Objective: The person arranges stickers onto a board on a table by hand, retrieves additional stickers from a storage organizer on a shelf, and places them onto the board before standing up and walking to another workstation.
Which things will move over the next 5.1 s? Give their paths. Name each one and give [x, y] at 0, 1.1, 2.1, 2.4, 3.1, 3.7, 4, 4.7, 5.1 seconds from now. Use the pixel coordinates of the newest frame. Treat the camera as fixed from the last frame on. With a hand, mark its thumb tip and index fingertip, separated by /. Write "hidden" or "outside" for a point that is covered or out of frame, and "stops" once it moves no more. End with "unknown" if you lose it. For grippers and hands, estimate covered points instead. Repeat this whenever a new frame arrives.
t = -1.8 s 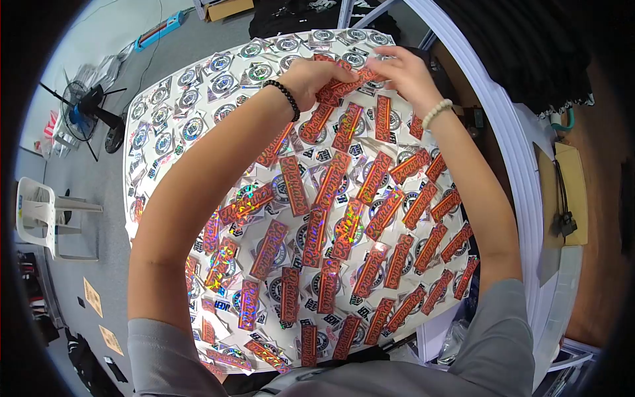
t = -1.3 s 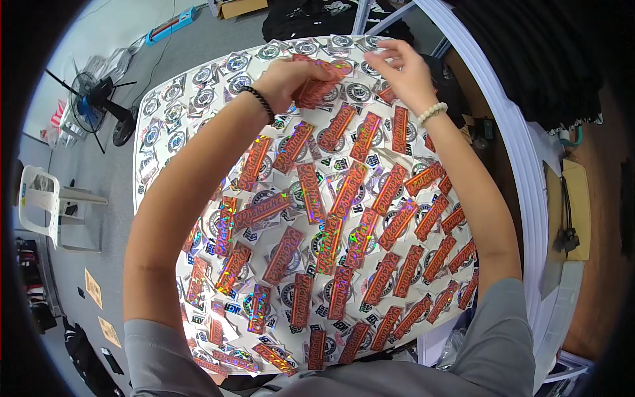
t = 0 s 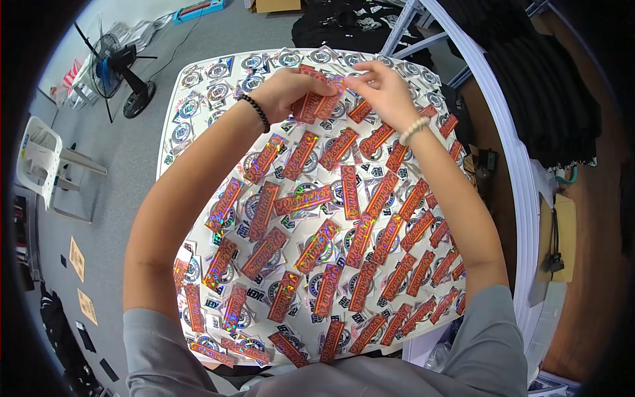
stack of red holographic stickers: [314, 97] [210, 119] [165, 154] [160, 152] [120, 201] [196, 382] [222, 367] [137, 135] [154, 105]
left hand: [334, 88]/[331, 89] [224, 101]/[228, 99] [163, 139]/[168, 130] [163, 137]/[164, 134] [113, 196]/[112, 191] [158, 365]/[168, 350] [205, 357]/[212, 331] [138, 133]/[144, 125] [169, 101]/[168, 102]
right hand: [347, 81]/[354, 72] [281, 83]/[295, 73] [222, 105]/[234, 85] [167, 122]/[180, 103] [138, 134]/[136, 115] outside/[145, 390] [224, 383]/[153, 355] [183, 87]/[188, 83] [170, 79]/[178, 70]

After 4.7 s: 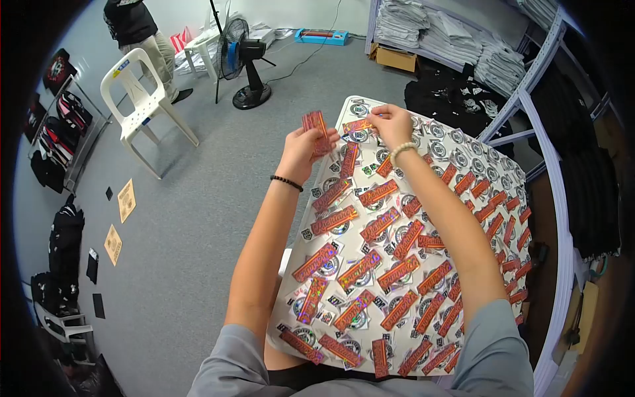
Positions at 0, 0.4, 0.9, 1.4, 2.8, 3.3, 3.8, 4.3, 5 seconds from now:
stack of red holographic stickers: [316, 131] [343, 117] [367, 115] [357, 122] [413, 153] [439, 166] [440, 176] [446, 191] [445, 201]
red holographic sticker: hidden [365, 118] [388, 138] stops
left hand: [321, 131]/[325, 127] [360, 122]/[356, 122] [375, 117]/[377, 115] [365, 121]/[366, 122] [422, 151]/[422, 151] [453, 161]/[451, 163] [457, 183]/[453, 179] [454, 189]/[453, 191] [452, 191]/[456, 193]
right hand: [369, 116]/[371, 115] [368, 105]/[369, 100] [393, 112]/[397, 108] [417, 133]/[428, 124] [466, 153]/[471, 150] [484, 153]/[485, 149] [470, 166]/[468, 159] [503, 163]/[511, 162] [511, 174]/[516, 171]

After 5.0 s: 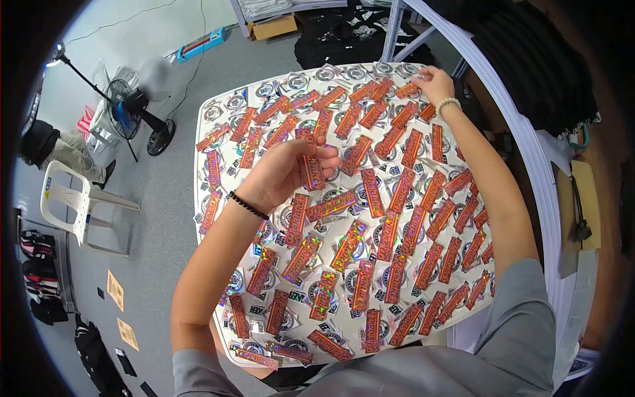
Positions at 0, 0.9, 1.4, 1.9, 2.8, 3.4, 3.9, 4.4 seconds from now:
stack of red holographic stickers: [311, 161] [328, 158] [308, 157] [305, 124] [308, 120] [235, 184] hidden hidden
red holographic sticker: hidden hidden [424, 68] [411, 70] [411, 70] hidden hidden hidden
left hand: [311, 146]/[323, 143] [340, 150]/[340, 154] [312, 143]/[326, 141] [327, 107]/[321, 107] [326, 105]/[322, 109] [221, 171]/[236, 162] [166, 304]/[167, 283] unknown
right hand: [413, 78]/[420, 72] [429, 63]/[435, 63] [436, 54]/[439, 55] [341, 83]/[336, 80] [330, 92]/[329, 85] [406, 61]/[413, 48] [588, 297]/[593, 292] unknown

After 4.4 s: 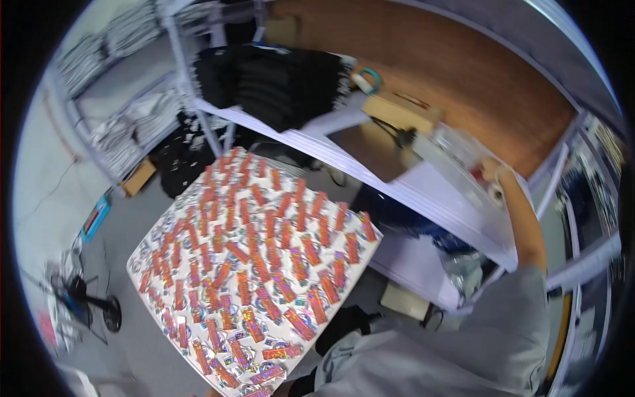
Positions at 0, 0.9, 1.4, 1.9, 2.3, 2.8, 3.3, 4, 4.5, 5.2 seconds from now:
stack of red holographic stickers: hidden outside [251, 342] [267, 383] [281, 393] [227, 371] [131, 328] [125, 286] [128, 262] [135, 249]
small bunch of red stickers: hidden [486, 170] [279, 308] hidden hidden hidden hidden hidden hidden hidden

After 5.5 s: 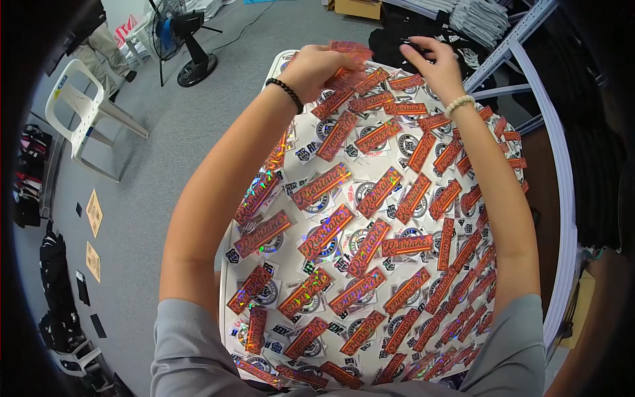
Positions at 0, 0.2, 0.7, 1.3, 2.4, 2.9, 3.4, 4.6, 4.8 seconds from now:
stack of red holographic stickers: [347, 60] [367, 59] [383, 77] [393, 121] outside outside outside hidden hidden
left hand: [356, 63]/[355, 64] [387, 63]/[380, 63] [404, 77]/[398, 80] [408, 104]/[414, 113] outside outside [392, 386]/[389, 386] [391, 388]/[389, 389] outside
right hand: [403, 54]/[414, 43] [405, 58]/[403, 53] [436, 67]/[433, 62] [480, 88]/[484, 84] outside outside outside outside unknown

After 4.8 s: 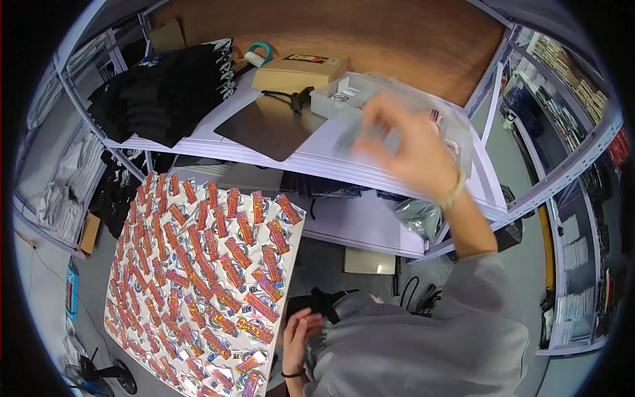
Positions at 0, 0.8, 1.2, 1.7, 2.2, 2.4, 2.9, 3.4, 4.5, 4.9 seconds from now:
stack of black-and-white lettered stickers: [355, 139] [286, 316] [280, 316] [273, 304] [272, 314] [265, 324] [264, 331] [265, 339] hidden hidden
black-and-white lettered sticker: hidden [294, 291] [293, 211] [287, 210] stops
black-and-white lettered sticker: hidden hidden hidden [287, 281] [265, 249] [265, 249] [265, 249] [265, 249] hidden hidden
black-and-white lettered sticker: hidden hidden hidden hidden hidden [273, 280] [253, 277] hidden [271, 248] [266, 251]
black-and-white lettered sticker: hidden hidden hidden hidden hidden hidden [271, 309] [268, 284] [272, 256] [272, 256]
left hand: [301, 320]/[307, 311] [295, 316]/[292, 303] [292, 315]/[282, 305] [290, 299]/[277, 295] [286, 311]/[274, 307] [277, 317]/[269, 314] [276, 322]/[267, 320] [274, 332]/[267, 329] [307, 309]/[278, 289] [307, 312]/[274, 294]
right hand: [362, 150]/[374, 129] [293, 299]/[281, 284] [289, 214]/[281, 198] [285, 275]/[274, 262] [271, 293]/[262, 279] [268, 277]/[261, 266] [266, 306]/[254, 292] [265, 281]/[253, 268] [297, 239]/[276, 244] [288, 245]/[271, 242]

